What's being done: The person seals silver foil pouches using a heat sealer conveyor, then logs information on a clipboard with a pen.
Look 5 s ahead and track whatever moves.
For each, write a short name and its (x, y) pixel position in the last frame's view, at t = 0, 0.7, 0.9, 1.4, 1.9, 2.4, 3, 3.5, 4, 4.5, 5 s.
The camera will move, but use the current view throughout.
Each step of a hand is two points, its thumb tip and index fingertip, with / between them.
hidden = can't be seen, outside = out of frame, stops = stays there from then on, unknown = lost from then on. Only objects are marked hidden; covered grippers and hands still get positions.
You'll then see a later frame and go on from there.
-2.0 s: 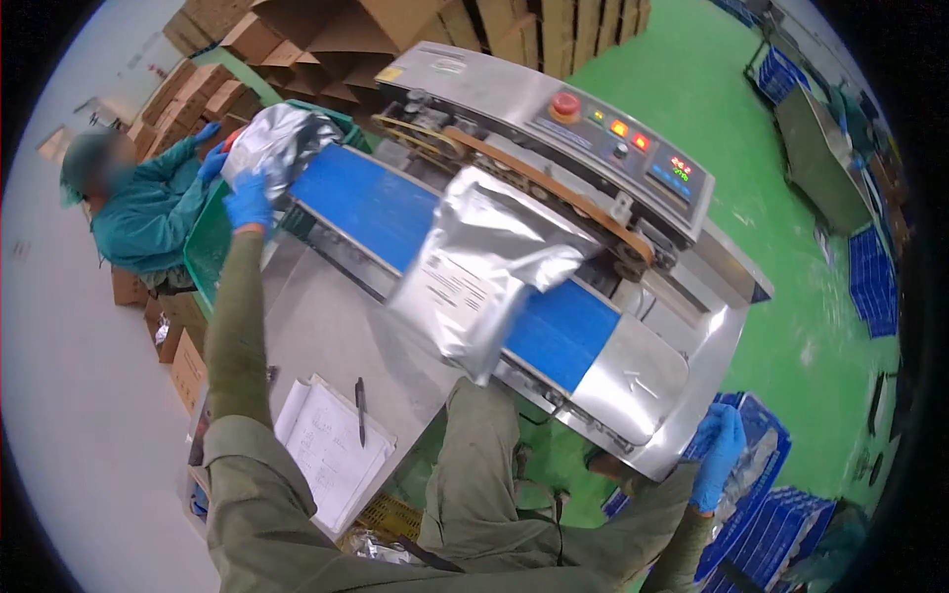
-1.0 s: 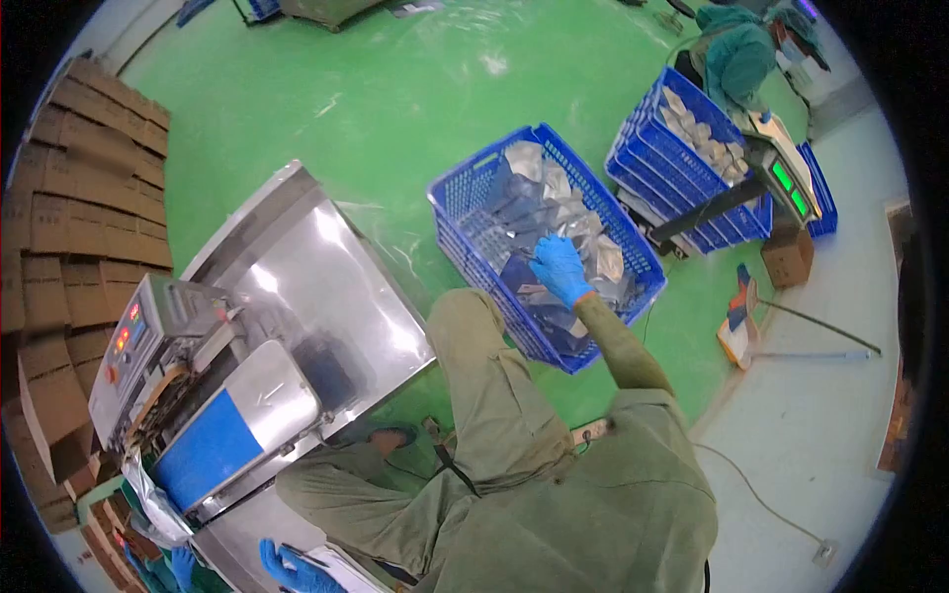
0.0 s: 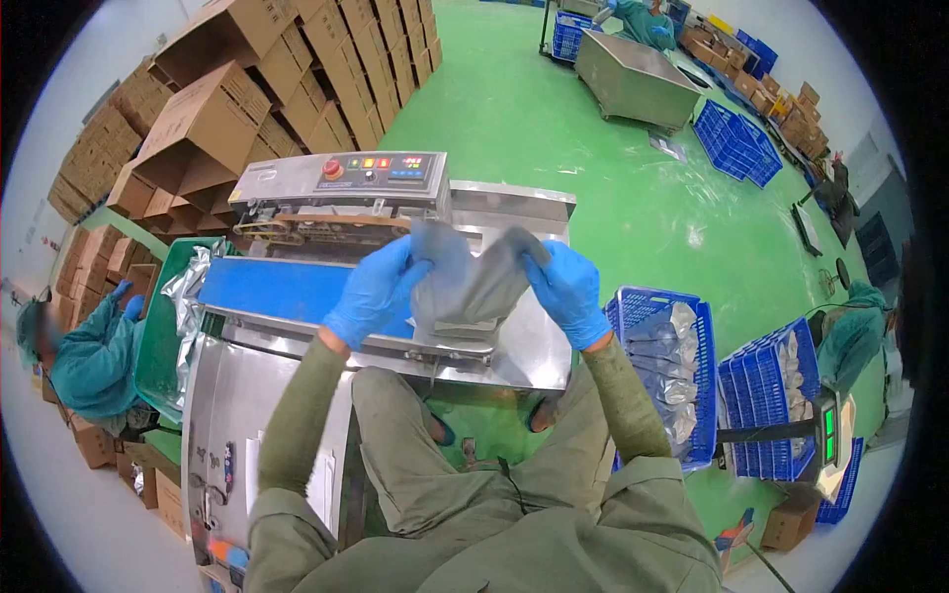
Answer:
silver foil pouch with white label: (472, 279) (463, 309) (450, 305) (380, 287) (223, 281) (223, 281) (223, 281) (223, 281) hidden hidden hidden
silver foil pouch: hidden hidden hidden hidden (649, 423) (686, 312) (463, 270) (480, 286) (445, 305) (354, 288) (193, 281)
left hand: (429, 272)/(423, 260) (412, 264)/(411, 273) (401, 264)/(401, 271) (323, 268)/(324, 264) (281, 357)/(272, 348) (580, 337)/(582, 279) (428, 306)/(427, 280) (409, 279)/(410, 276) (399, 257)/(396, 266) (316, 256)/(316, 256) (284, 386)/(272, 380)
right hand: (527, 268)/(536, 256) (521, 257)/(518, 280) (497, 251)/(493, 270) (480, 262)/(479, 267) (634, 426)/(636, 431) (645, 344)/(657, 340) (518, 248)/(522, 242) (546, 272)/(545, 269) (500, 251)/(499, 268) (499, 270)/(498, 273) (631, 452)/(633, 457)

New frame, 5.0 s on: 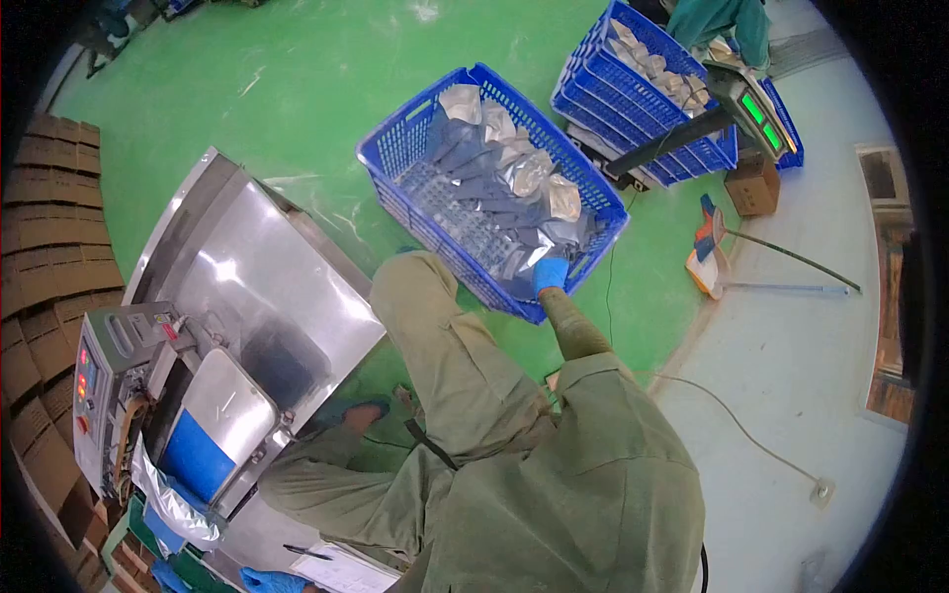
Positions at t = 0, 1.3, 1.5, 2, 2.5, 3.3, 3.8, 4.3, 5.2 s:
silver foil pouch: (531, 259) outside outside (182, 574) (186, 493) (117, 453) stops
silver foil pouch: (455, 116) hidden hidden hidden hidden (451, 110) (438, 105) (416, 98) (157, 484)
left hand: (248, 562)/(243, 563) (195, 482)/(171, 461) (167, 508)/(150, 492) (160, 457)/(173, 458) (159, 427)/(169, 428) (208, 515)/(202, 518) unknown
right hand: (535, 269)/(542, 270) (161, 448)/(148, 433) (173, 423)/(166, 413) (155, 397)/(184, 404) (167, 378)/(174, 374) (453, 128)/(458, 131) unknown

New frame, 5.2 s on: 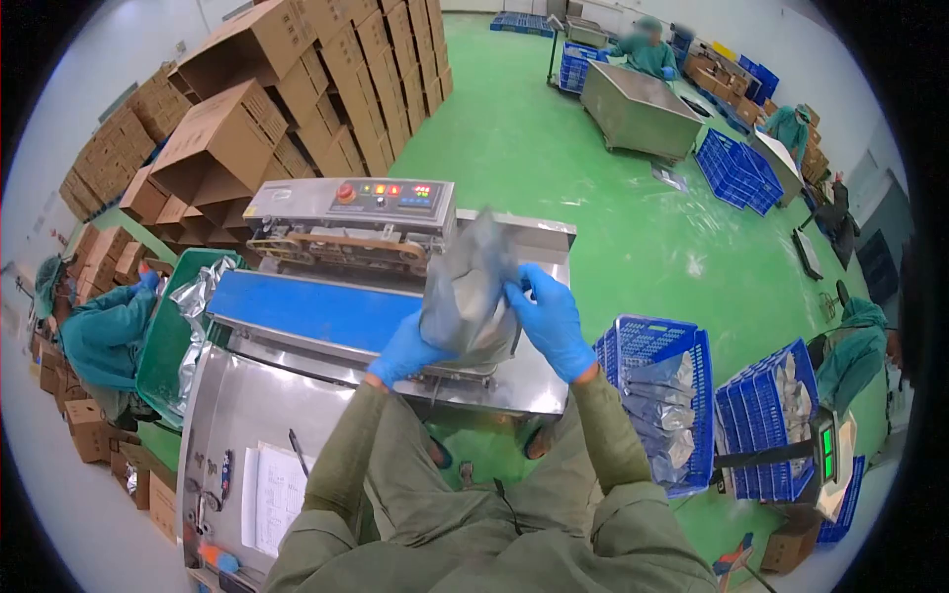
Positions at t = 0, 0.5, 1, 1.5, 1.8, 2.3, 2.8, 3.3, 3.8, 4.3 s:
silver foil pouch: (470, 294) (478, 329) (460, 338) (407, 329) (370, 315) (203, 301) stops
silver foil pouch: hidden hidden hidden hidden hidden hidden (688, 342) (578, 267) (485, 298) (495, 300)
left hand: (455, 346)/(447, 305) (414, 302)/(414, 288) (422, 284)/(416, 293) (374, 269)/(372, 278) (331, 279)/(331, 280) unknown
right hand: (517, 286)/(523, 277) (545, 311)/(549, 299) (515, 284)/(514, 302) (461, 268)/(461, 284) (426, 284)/(427, 284) unknown

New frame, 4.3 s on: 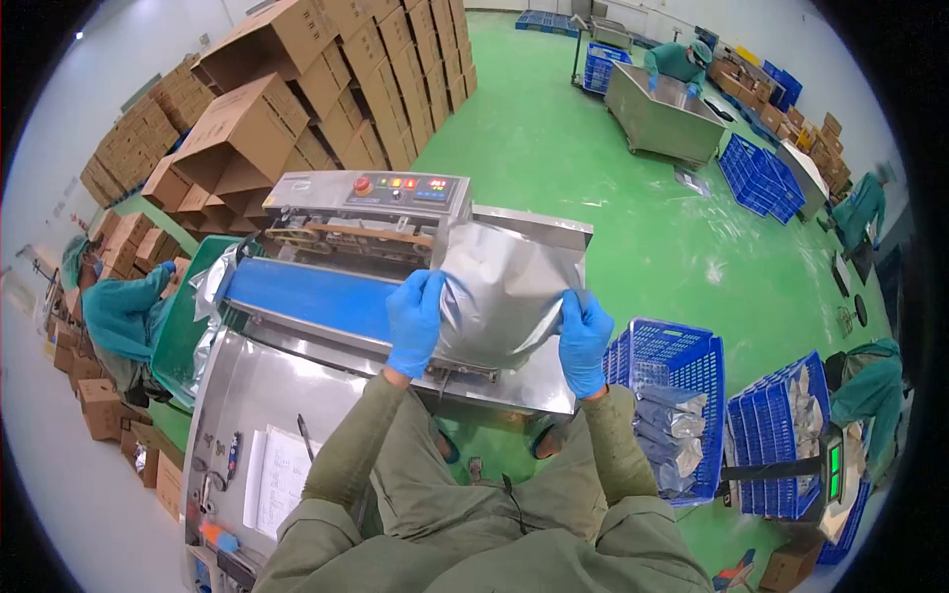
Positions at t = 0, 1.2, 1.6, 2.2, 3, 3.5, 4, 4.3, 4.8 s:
silver foil pouch: (501, 294) (216, 283) (216, 283) (216, 283) (216, 283) (216, 283) (216, 283) (216, 283) hidden
silver foil pouch: hidden (686, 386) (679, 395) (632, 372) (471, 296) (465, 322) (466, 327) (448, 322) (379, 300)
left hand: (440, 279)/(442, 282) (325, 347)/(317, 339) (310, 396)/(302, 390) unknown
right hand: (563, 298)/(559, 303) (678, 391)/(682, 393) (675, 402)/(681, 402) unknown

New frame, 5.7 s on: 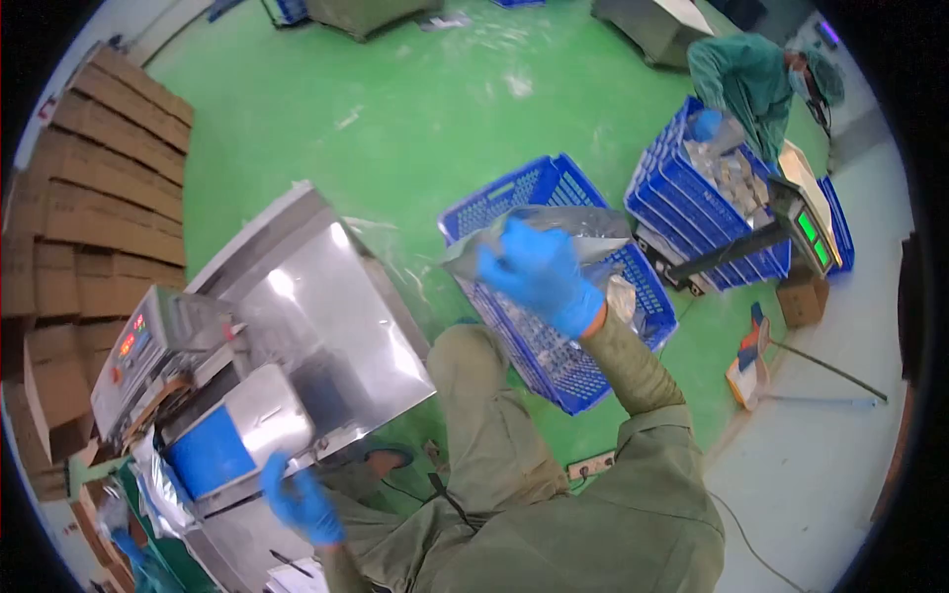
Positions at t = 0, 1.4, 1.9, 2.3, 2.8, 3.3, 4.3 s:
silver foil pouch: (541, 240) (231, 456) (261, 428) (234, 440) (163, 484) stops
silver foil pouch: hidden hidden hidden hidden (581, 281) (576, 256) (193, 446)
left hand: (297, 473)/(274, 464) (185, 483)/(175, 473) (204, 411)/(214, 417) (181, 423)/(187, 425) (201, 508)/(195, 511) (263, 510)/(234, 510) (186, 484)/(176, 468)
right hand: (486, 261)/(493, 253) (242, 422)/(238, 419) (232, 366)/(247, 381) (214, 382)/(223, 382) (570, 298)/(579, 297) (553, 254)/(556, 260) (208, 411)/(208, 402)

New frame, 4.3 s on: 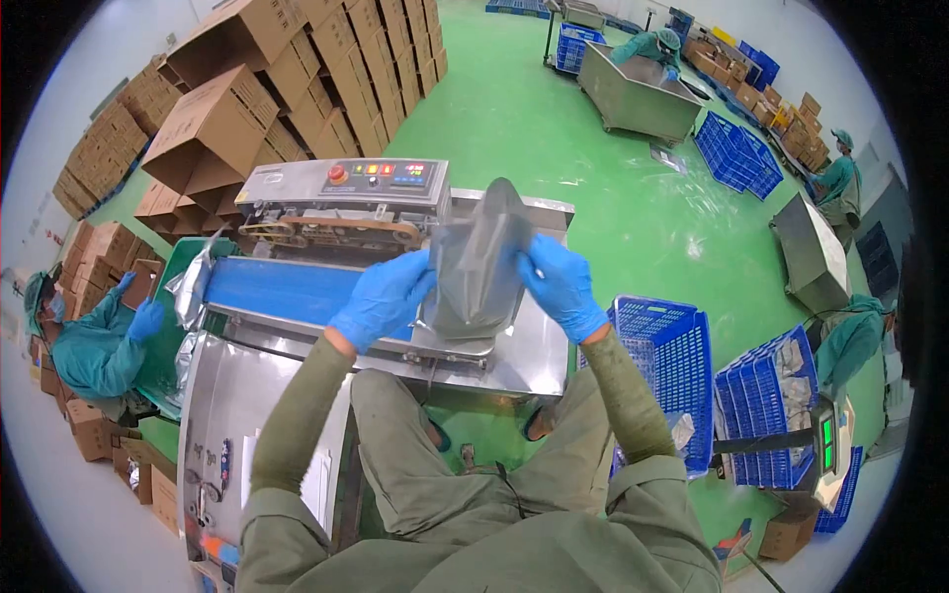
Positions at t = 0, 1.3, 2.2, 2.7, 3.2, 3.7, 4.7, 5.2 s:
silver foil pouch: (479, 270) (368, 301) (210, 279) (210, 279) (210, 279) hidden hidden hidden
silver foil pouch: (679, 433) (679, 433) (718, 370) (540, 257) (457, 278) (461, 289) (360, 295) (337, 278)
left hand: (422, 286)/(425, 269) (330, 262)/(327, 262) (396, 341)/(383, 323) (487, 318)/(469, 284) (403, 302)/(399, 273) (407, 268)/(409, 273) (339, 287)/(331, 287) (385, 364)/(375, 356)
right hand: (528, 263)/(536, 259) (428, 264)/(432, 267) (700, 363)/(701, 369) (549, 290)/(548, 271) (504, 279)/(509, 268) (524, 268)/(521, 284) (623, 320)/(621, 324) (662, 443)/(660, 447)

